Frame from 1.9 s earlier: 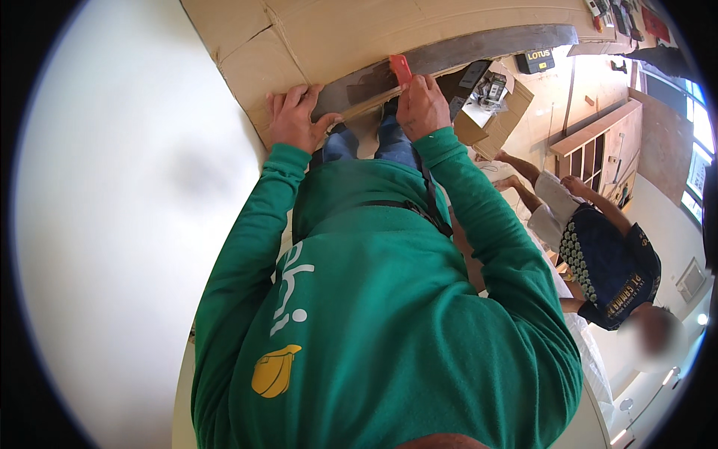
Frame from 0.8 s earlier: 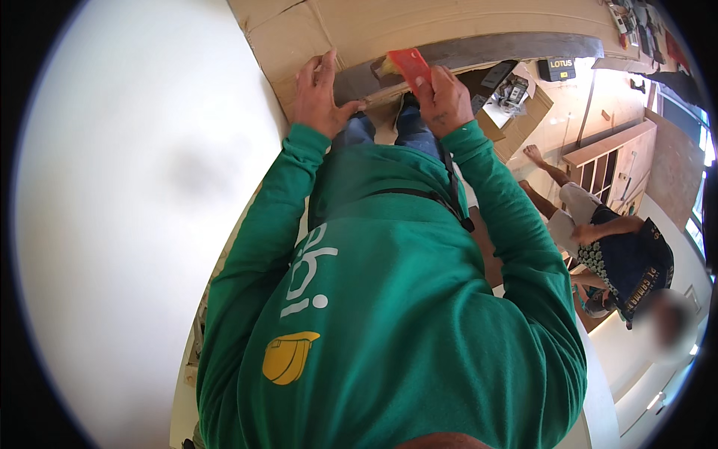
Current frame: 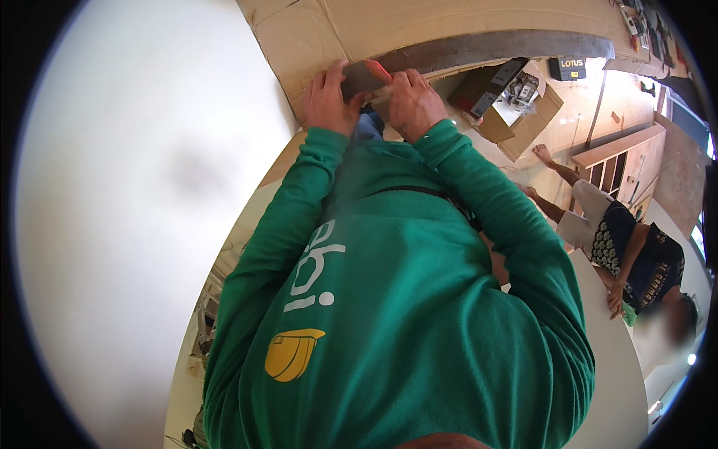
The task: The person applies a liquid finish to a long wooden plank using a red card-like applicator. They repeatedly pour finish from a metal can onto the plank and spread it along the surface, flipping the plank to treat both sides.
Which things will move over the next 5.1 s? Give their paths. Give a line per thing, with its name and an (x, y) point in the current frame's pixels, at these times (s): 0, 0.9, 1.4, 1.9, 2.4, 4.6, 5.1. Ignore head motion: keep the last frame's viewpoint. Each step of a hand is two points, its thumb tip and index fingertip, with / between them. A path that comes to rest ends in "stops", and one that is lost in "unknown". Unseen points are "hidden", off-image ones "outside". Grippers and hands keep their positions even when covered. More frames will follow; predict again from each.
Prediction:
red plastic spreader card: (380, 73) (408, 56) (421, 79) (512, 77) (542, 79) (557, 49) (549, 45)
long brown laminate strip with white reverse: (477, 48) (477, 48) (475, 44) (474, 42) (474, 33) hidden hidden
left hand: (367, 94)/(346, 66) (371, 84)/(357, 56) (369, 84)/(358, 53) (393, 66)/(382, 42) (395, 46)/(383, 27) unknown
right hand: (394, 93)/(397, 85) (422, 76)/(423, 69) (440, 81)/(431, 80) (525, 81)/(506, 69) (553, 84)/(538, 68) (557, 48)/(557, 51) (553, 50)/(554, 53)

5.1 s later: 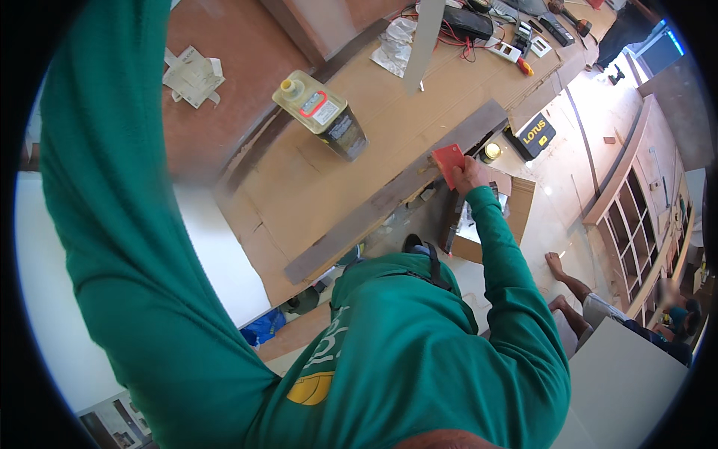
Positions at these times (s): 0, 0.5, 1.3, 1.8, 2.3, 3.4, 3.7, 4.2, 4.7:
red plastic spreader card: (450, 164) (456, 166) (463, 165) (460, 170) (445, 169) (472, 170) (465, 166) stops
long brown laminate strip with white reverse: hidden (401, 13) (238, 107) (292, 102) (292, 129) (296, 135) (267, 141) (296, 124) (292, 112)
right hand: (455, 167)/(462, 167) (457, 168)/(463, 166) (464, 171)/(471, 167) (465, 176)/(470, 172) (442, 182)/(447, 178) (472, 175)/(476, 171) (467, 170)/(472, 168) stops

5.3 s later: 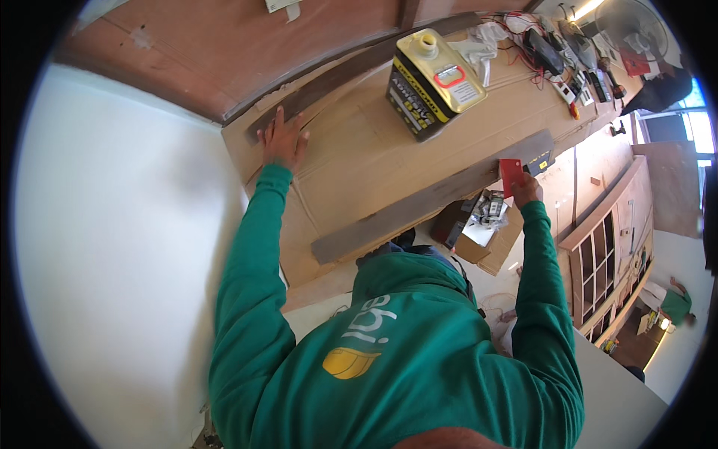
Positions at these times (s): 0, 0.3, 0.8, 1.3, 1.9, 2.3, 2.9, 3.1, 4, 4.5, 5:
red plastic spreader card: (510, 176) (510, 175) (506, 171) (519, 167) (511, 169) (516, 164) (519, 169) (518, 167) (515, 161) (530, 181) (551, 181)
long brown laminate strip with white reverse: (365, 74) (371, 86) (367, 81) (358, 70) (368, 90) (368, 80) (359, 70) (359, 75) (405, 119) stops
left hand: (309, 133)/(301, 113) (316, 149)/(296, 126) (296, 143)/(288, 120) (288, 149)/(275, 121) (308, 157)/(285, 133) (298, 147)/(288, 117) (289, 127)/(285, 93) (284, 126)/(283, 86) (329, 150)/(293, 125) (405, 232)/(398, 195) (393, 238)/(390, 208)
right hand: (512, 183)/(516, 179) (512, 182)/(514, 177) (510, 178)/(514, 175) (523, 177)/(525, 174) (523, 175)/(521, 168) (528, 172)/(527, 164) (528, 178)/(530, 170) (526, 176)/(527, 169) (520, 172)/(518, 164) (537, 195)/(539, 184) (558, 193)/(558, 183)

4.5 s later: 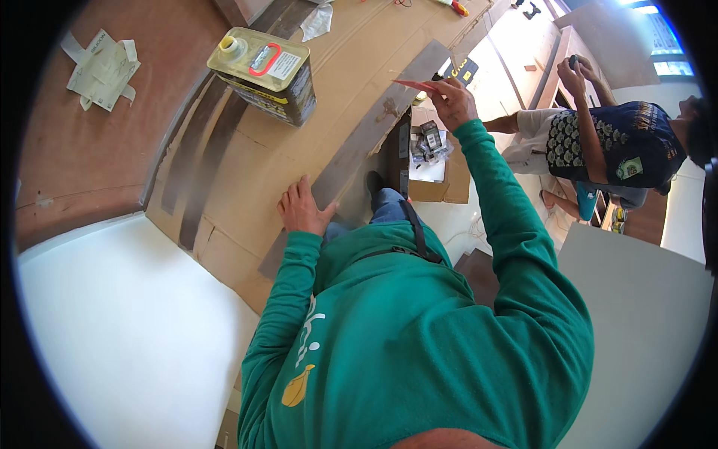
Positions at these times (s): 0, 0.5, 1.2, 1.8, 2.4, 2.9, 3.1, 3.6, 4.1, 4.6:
red plastic spreader card: (416, 86) (445, 77) (451, 82) (380, 136) (444, 74) (445, 60) (448, 63) (452, 59) (442, 64) (443, 56)
left hand: (333, 205)/(305, 177) (326, 217)/(304, 192) (324, 216)/(302, 193) (327, 214)/(303, 193) (323, 218)/(300, 197) (318, 223)/(297, 200) stops
right hand: (432, 94)/(427, 84) (460, 83)/(453, 73) (461, 90)/(459, 84) (397, 152)/(390, 140) (450, 75)/(448, 80) (457, 67)/(453, 61) (459, 73)/(456, 67) (461, 66)/(461, 64) (452, 76)/(452, 74) (450, 62)/(452, 63)

